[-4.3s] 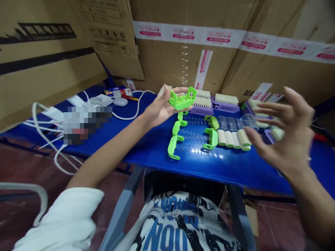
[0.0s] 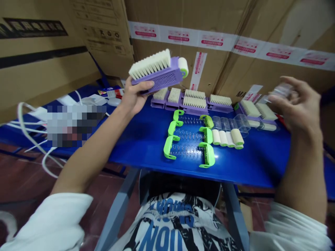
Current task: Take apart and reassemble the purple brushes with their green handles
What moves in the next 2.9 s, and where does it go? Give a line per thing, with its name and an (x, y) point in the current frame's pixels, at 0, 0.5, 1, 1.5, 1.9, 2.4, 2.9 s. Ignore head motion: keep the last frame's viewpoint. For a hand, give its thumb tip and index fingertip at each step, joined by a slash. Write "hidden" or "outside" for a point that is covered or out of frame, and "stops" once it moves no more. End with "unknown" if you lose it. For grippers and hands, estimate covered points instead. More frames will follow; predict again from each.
purple brush with white bristles: (157, 73) (164, 90) (169, 94) (175, 91) (177, 91) (172, 91) (168, 81)
clear plastic cover: (280, 93) (242, 118) (245, 119) (244, 121) (243, 124) (243, 124) hidden
white lint roller with green end: (183, 68) (187, 90) (191, 95) (195, 92) (183, 94) (194, 84) (207, 72)
left hand: (154, 85)/(148, 73) (164, 97)/(161, 82) (167, 100)/(164, 87) (167, 91)/(172, 90) (179, 104)/(177, 90) (172, 102)/(167, 97) (172, 92)/(158, 84)
right hand: (261, 96)/(280, 75) (234, 125)/(228, 111) (235, 119)/(230, 108) (191, 94)/(187, 84) (186, 94)/(178, 90) (175, 104)/(166, 100) (204, 68)/(204, 52)

